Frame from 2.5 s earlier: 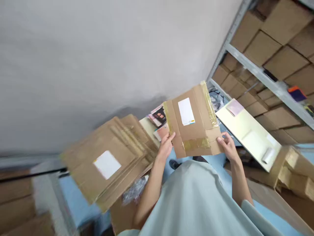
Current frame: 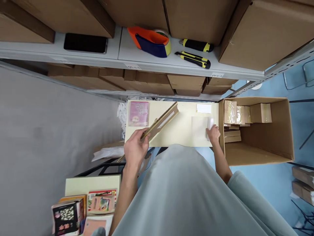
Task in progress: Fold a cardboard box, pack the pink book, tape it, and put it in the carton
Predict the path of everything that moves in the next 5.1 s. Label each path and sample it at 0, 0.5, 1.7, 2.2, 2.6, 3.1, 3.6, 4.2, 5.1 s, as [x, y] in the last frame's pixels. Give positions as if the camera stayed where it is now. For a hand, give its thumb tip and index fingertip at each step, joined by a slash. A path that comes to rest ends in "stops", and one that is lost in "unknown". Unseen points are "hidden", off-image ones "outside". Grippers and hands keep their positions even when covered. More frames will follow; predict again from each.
small brown cardboard box: [160, 123] [167, 129] [159, 138] [160, 132] [161, 134] [153, 135] [153, 137] [156, 137] [157, 132]
left hand: [148, 134]/[149, 129] [161, 130]/[167, 127] [160, 143]/[162, 144] [146, 143]/[149, 145] [147, 145]/[151, 144] [146, 134]/[142, 136] [144, 136]/[145, 130] [153, 139]/[156, 135] [157, 118]/[156, 114]
right hand: [207, 128]/[212, 126] [193, 124]/[195, 118] [184, 131]/[189, 134] [197, 116]/[201, 120] [193, 126]/[194, 130] [188, 125]/[188, 129] [187, 118]/[190, 119] [183, 120]/[185, 121] [182, 126]/[185, 125]

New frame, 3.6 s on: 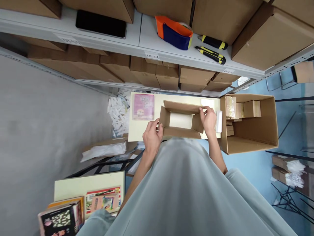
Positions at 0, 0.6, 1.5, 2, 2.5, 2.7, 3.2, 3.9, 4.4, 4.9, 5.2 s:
small brown cardboard box: [181, 120] [181, 121] [180, 118] [182, 123] [181, 119] [181, 121] [179, 122] [178, 119] [173, 117] stops
orange and blue tape dispenser: [174, 32] [174, 32] [174, 32] [174, 32] [174, 32] [174, 32] [174, 32] [174, 32] [174, 32] [163, 33] [166, 88]
left hand: [161, 124]/[160, 119] [168, 127]/[170, 124] [170, 109]/[167, 105] [168, 113]/[167, 112] [168, 109]/[167, 109] [167, 111]/[166, 111] [166, 115]/[167, 116] [166, 112]/[167, 112] [172, 54]/[175, 49] [162, 67]/[165, 63] [168, 105]/[167, 105]
right hand: [201, 108]/[202, 109] [199, 109]/[197, 111] [194, 116]/[196, 116] [195, 117]/[197, 118] [195, 114]/[196, 114] [195, 115]/[195, 116] [192, 118]/[192, 117] [192, 115]/[191, 114] [184, 48]/[182, 39] [172, 47]/[170, 44] [169, 101]/[169, 101]

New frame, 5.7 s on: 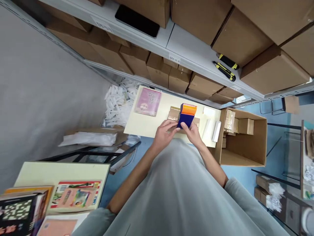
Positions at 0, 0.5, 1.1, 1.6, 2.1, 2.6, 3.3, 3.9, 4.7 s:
small brown cardboard box: [177, 117] [177, 117] [177, 117] [177, 117] [177, 117] [178, 119] [187, 121] stops
orange and blue tape dispenser: [186, 116] [178, 129] [173, 133] [185, 127] [184, 123] [185, 123] [199, 125] [213, 128] [208, 122]
left hand: [181, 127]/[180, 126] [173, 123]/[174, 121] [168, 124]/[166, 126] [158, 117]/[158, 119] [159, 119]/[159, 121] [168, 119]/[162, 114] [183, 131]/[174, 113] [187, 131]/[172, 112] [187, 129]/[177, 112]
right hand: [181, 122]/[179, 119] [177, 138]/[177, 133] [173, 138]/[176, 142] [186, 131]/[193, 135] [185, 128]/[192, 130] [184, 126]/[193, 128] [197, 129]/[199, 129] [210, 130]/[212, 129] [207, 125]/[208, 127]

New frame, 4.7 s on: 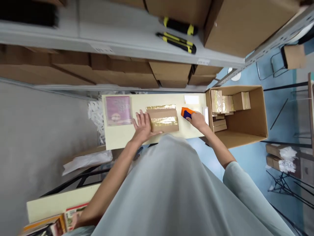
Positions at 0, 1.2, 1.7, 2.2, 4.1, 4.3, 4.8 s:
small brown cardboard box: [162, 119] [157, 123] [159, 120] [159, 121] [154, 116] [152, 117] [154, 113]
orange and blue tape dispenser: [188, 114] [121, 20] stops
left hand: [165, 129]/[148, 112] [122, 119]/[127, 119] [160, 122]/[139, 119] [147, 120]/[143, 118] [134, 123]/[135, 120] [136, 123]/[135, 117] [147, 135]/[152, 123]
right hand: [187, 117]/[191, 119] [168, 95]/[172, 83] [164, 121]/[180, 112] [172, 119]/[180, 111] [174, 120]/[173, 118] [171, 116]/[171, 118] [161, 115]/[159, 103]

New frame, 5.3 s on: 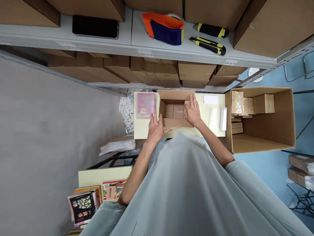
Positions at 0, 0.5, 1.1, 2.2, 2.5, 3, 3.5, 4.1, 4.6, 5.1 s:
pink book: [146, 106] [146, 106] [146, 106] [128, 101] [119, 96] [176, 99] [175, 98] [181, 108] [182, 115] [178, 110]
left hand: [173, 127]/[162, 113] [167, 117]/[162, 108] [166, 118]/[162, 109] [128, 106]/[127, 108] [114, 103]/[121, 102] [168, 106]/[171, 107] [166, 100]/[165, 101] [181, 106]/[183, 104] [180, 110]/[183, 111] [167, 113]/[166, 107]
right hand: [183, 111]/[182, 104] [191, 111]/[190, 105] [192, 116]/[196, 110] unknown

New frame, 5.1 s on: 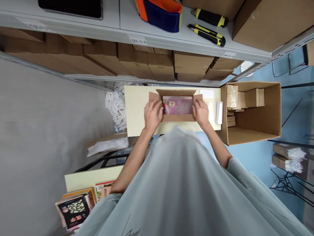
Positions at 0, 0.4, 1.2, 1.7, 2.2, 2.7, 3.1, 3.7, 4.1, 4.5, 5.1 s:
small brown cardboard box: [177, 106] [175, 106] [177, 107] [179, 103] [177, 104] [173, 112] [171, 115] [161, 121] stops
orange and blue tape dispenser: [159, 14] [159, 14] [159, 14] [159, 14] [159, 14] [159, 14] [159, 14] [159, 14] [151, 3] [158, 66] [161, 112]
left hand: [165, 108]/[163, 102] [165, 113]/[157, 104] [171, 123]/[168, 109] [166, 106]/[161, 92] [164, 106]/[164, 103] [160, 111]/[160, 111] [161, 114]/[160, 113] [158, 91]/[161, 90] [162, 35]/[168, 28] [149, 93]/[149, 87] [155, 129]/[156, 125]
right hand: [194, 106]/[193, 102] [189, 111]/[191, 104] [190, 102]/[194, 91] [190, 103]/[193, 95] [192, 103]/[192, 104] [190, 111]/[191, 111] [189, 114]/[189, 114] [184, 87]/[186, 87] [163, 17]/[162, 5] [153, 78]/[157, 73] [151, 126]/[158, 121]

